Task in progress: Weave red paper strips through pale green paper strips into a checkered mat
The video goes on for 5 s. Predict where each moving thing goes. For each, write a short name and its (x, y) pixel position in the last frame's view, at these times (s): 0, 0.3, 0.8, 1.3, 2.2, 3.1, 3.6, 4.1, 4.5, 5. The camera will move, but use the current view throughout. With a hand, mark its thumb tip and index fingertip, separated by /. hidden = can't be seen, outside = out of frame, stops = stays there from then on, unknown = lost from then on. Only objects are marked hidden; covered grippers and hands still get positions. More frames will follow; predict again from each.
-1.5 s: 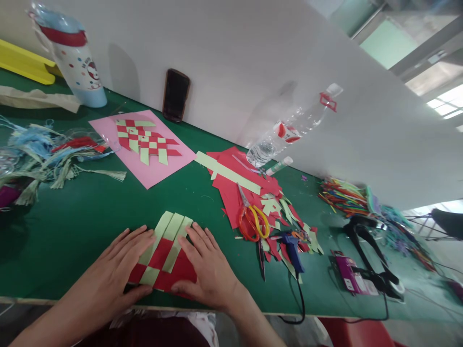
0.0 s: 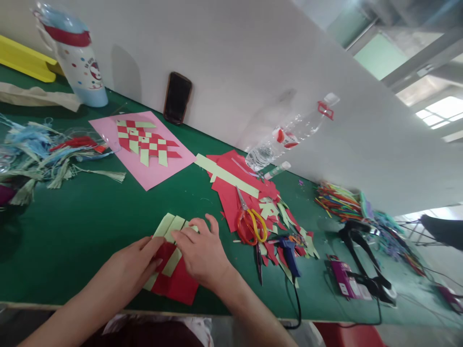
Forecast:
red paper strip: (166, 251) (173, 251) (169, 248) (170, 249) (169, 241) (154, 248) (158, 246) (169, 254) (158, 252) (163, 237)
right hand: (181, 244)/(170, 236) (190, 254)/(187, 255) (189, 258)/(192, 254) (194, 253)/(187, 247) (175, 226)/(175, 206) (175, 231)/(175, 220) (169, 277)/(173, 278) (202, 254)/(198, 255) (198, 227)/(193, 230) (178, 203)/(171, 202)

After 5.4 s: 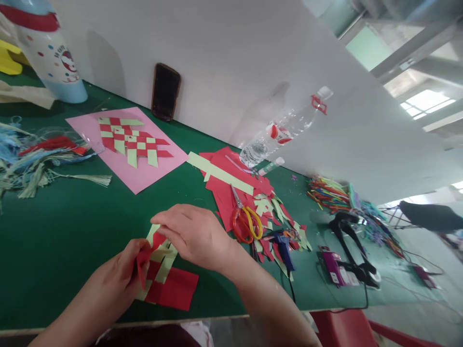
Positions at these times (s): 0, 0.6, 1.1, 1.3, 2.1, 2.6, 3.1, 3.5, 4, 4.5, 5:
red paper strip: (150, 247) (166, 249) (168, 255) (167, 255) (154, 244) (163, 250) (169, 250) (172, 254) (173, 255) (175, 259) (175, 259)
left hand: (144, 257)/(148, 250) (145, 257)/(150, 256) (152, 265)/(154, 255) (151, 264)/(152, 255) (146, 256)/(152, 255) (145, 256)/(149, 261) (136, 265)/(154, 240) (146, 262)/(154, 250) (152, 259)/(161, 244) (144, 289)/(164, 247) (140, 293)/(163, 250)
right hand: (161, 226)/(149, 225) (196, 220)/(183, 219) (171, 238)/(169, 219) (169, 244)/(169, 219) (168, 235)/(173, 230) (165, 289)/(165, 293) (164, 273)/(162, 281) (171, 232)/(170, 219) (177, 238)/(177, 219) (187, 264)/(189, 257) (188, 264)/(190, 261)

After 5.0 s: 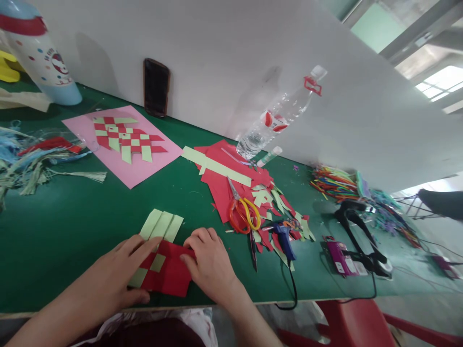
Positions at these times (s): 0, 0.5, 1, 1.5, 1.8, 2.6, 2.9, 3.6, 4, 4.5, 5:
red paper strip: (171, 250) (167, 247) (167, 246) (167, 246) hidden hidden hidden (150, 241) (157, 238) (155, 238) (168, 244)
left hand: (138, 282)/(160, 242) (143, 275)/(160, 245) (117, 281)/(136, 277) (133, 278)/(148, 273) (142, 275)/(154, 268) (136, 274)/(147, 264) (137, 274)/(144, 261) (146, 246)/(152, 231) (145, 246)/(148, 235) (141, 248)/(152, 241) (139, 248)/(152, 254)
right hand: (184, 254)/(186, 251) (164, 282)/(170, 250) (165, 286)/(164, 271) (174, 263)/(167, 250) (159, 245)/(157, 233) (163, 229)/(163, 212) (161, 235)/(161, 216) (170, 235)/(162, 237) (165, 244)/(161, 247) (163, 244)/(157, 247) (184, 253)/(186, 246)

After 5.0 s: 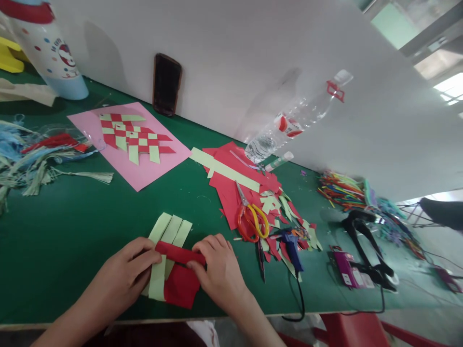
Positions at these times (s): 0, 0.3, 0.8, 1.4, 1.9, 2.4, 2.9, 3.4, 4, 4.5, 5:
red and pale green woven paper mat: (171, 262) (171, 263) (169, 265) (166, 269) (164, 270) (166, 264) (171, 264) (169, 262) (167, 259) stops
red paper strip: (175, 253) (175, 254) (172, 246) (170, 244) (152, 241) (151, 241) (153, 256) (169, 245) (167, 250) (171, 251) (173, 249)
left hand: (146, 256)/(159, 264) (146, 258)/(160, 263) (150, 256)/(161, 250) (156, 252)/(158, 254) (151, 244)/(148, 249) (151, 242)/(149, 251) (159, 261)/(163, 257) (151, 285)/(164, 271) (153, 277)/(158, 256) (151, 278)/(158, 247) (162, 296)/(172, 268)
right hand: (191, 262)/(194, 254) (195, 254)/(194, 258) (182, 243)/(186, 240) (159, 227)/(163, 222) (137, 229)/(142, 225) (168, 251)/(164, 219) (189, 228)/(185, 208) (181, 245)/(179, 237) (175, 256)/(173, 251) (180, 259)/(177, 248) (190, 263)/(184, 254)

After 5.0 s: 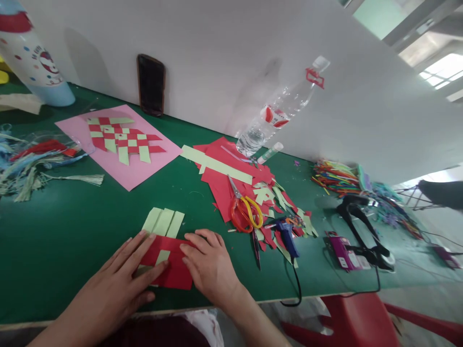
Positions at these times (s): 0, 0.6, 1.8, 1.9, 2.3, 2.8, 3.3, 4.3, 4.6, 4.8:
red paper strip: (167, 244) (172, 245) (153, 255) (153, 256) (152, 251) (164, 242) (167, 240) (177, 243) stops
left hand: (158, 288)/(167, 261) (164, 245)/(168, 235) (155, 248)/(166, 245) (158, 249)/(166, 246) (158, 246)/(163, 248) (161, 247)/(166, 244) (160, 245)/(165, 232) (159, 245)/(165, 244) (158, 244)/(167, 241) (151, 247)/(167, 243)
right hand: (185, 256)/(178, 247) (189, 251)/(187, 250) (184, 229)/(178, 234) (186, 236)/(177, 237) (183, 267)/(170, 272) (182, 254)/(174, 250) (185, 231)/(180, 217) (181, 268)/(171, 276) (183, 268)/(170, 275) (184, 270)/(169, 276)

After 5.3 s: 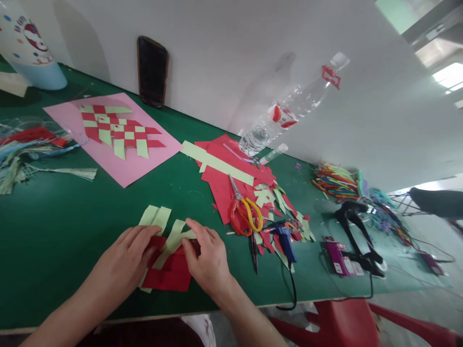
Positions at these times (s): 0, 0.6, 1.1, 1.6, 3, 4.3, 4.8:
red paper strip: (159, 243) (176, 249) (174, 245) (151, 249) (152, 248) (171, 244) (167, 235)
left hand: (150, 245)/(161, 235) (159, 244)/(166, 244) (157, 242)/(160, 241) (153, 280)/(159, 243) (154, 252)/(154, 249) (151, 256)/(164, 257) (155, 255)/(167, 249)
right hand: (188, 237)/(184, 220) (178, 271)/(167, 276) (177, 264)/(169, 261) (165, 230)/(173, 211) (179, 232)/(176, 238) (190, 241)/(186, 246) (168, 232)/(165, 225)

